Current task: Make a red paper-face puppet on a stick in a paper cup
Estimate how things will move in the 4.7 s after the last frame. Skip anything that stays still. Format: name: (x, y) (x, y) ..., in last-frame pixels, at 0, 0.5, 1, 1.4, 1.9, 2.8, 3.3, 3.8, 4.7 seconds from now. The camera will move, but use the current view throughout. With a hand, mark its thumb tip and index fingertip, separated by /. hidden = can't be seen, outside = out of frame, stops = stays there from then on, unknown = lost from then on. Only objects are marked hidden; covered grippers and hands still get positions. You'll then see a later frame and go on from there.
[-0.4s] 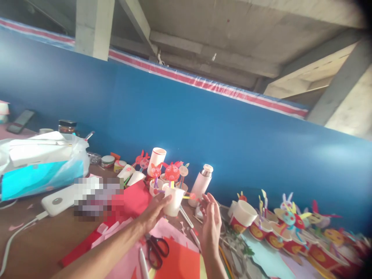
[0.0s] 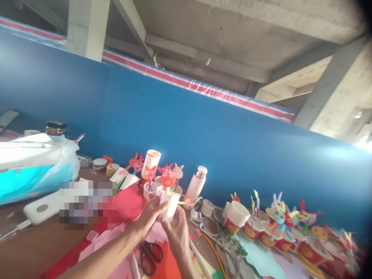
white paper cup with red puppet on yellow stick: (169, 205) (184, 203) (179, 206) (185, 207) (183, 210) (182, 210) (188, 208) (187, 208) (180, 207)
white paper cup with red puppet on green stick: hidden hidden (164, 196) (166, 197) (162, 209) (162, 210) (163, 201) (161, 201) (160, 202)
left hand: (169, 201)/(173, 199) (163, 192)/(164, 190) (166, 195)/(167, 197) (166, 197)/(168, 200) (165, 197)/(166, 202) (161, 216)/(167, 200) (160, 197)/(164, 190) (161, 195)/(160, 191) (158, 200)/(161, 199)
right hand: (164, 216)/(170, 205) (181, 210)/(181, 207) (179, 215)/(181, 210) (185, 214)/(186, 211) (184, 219)/(185, 213) (184, 218)/(187, 211) (188, 216)/(194, 210) (187, 215)/(194, 212) (178, 217)/(184, 214)

